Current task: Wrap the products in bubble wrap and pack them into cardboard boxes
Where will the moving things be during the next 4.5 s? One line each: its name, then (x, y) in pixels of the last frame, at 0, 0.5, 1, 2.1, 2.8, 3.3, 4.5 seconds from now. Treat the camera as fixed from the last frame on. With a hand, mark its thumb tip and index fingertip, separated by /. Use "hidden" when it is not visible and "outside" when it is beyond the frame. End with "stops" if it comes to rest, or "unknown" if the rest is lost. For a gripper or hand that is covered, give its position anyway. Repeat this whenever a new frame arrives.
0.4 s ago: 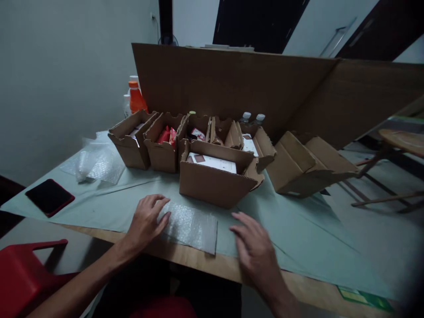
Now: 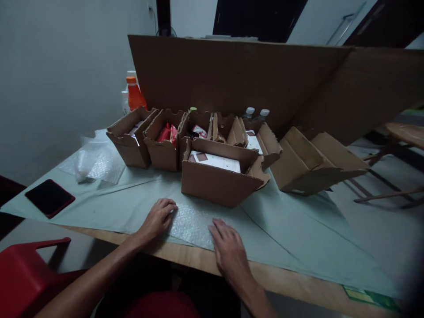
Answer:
long clear bubble wrap strip: (194, 224) (194, 227) (195, 227) (164, 212) (163, 208) (163, 216) (157, 223)
left hand: (171, 212)/(179, 210) (184, 237)/(189, 218) (162, 218)/(159, 216) (150, 244)/(160, 226) (151, 242)/(157, 222) (149, 232)/(155, 227) (149, 231)/(155, 221)
right hand: (218, 241)/(206, 228) (201, 236)/(193, 221) (230, 229)/(229, 221) (180, 238)/(178, 231) (174, 236)/(163, 230) (173, 230)/(167, 225) (166, 227)/(162, 223)

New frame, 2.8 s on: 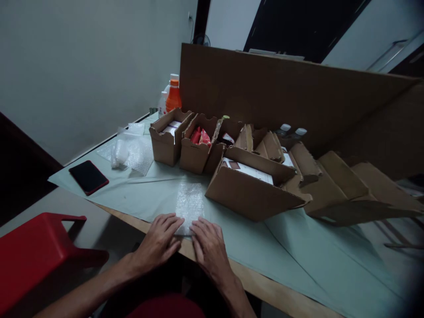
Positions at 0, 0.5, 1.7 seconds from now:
long clear bubble wrap strip: (190, 208) (189, 216) (185, 221)
left hand: (176, 238)/(184, 220) (174, 228)/(180, 224) (179, 228)/(182, 219)
right hand: (198, 237)/(188, 229) (199, 232)/(194, 226) (193, 227)/(188, 222)

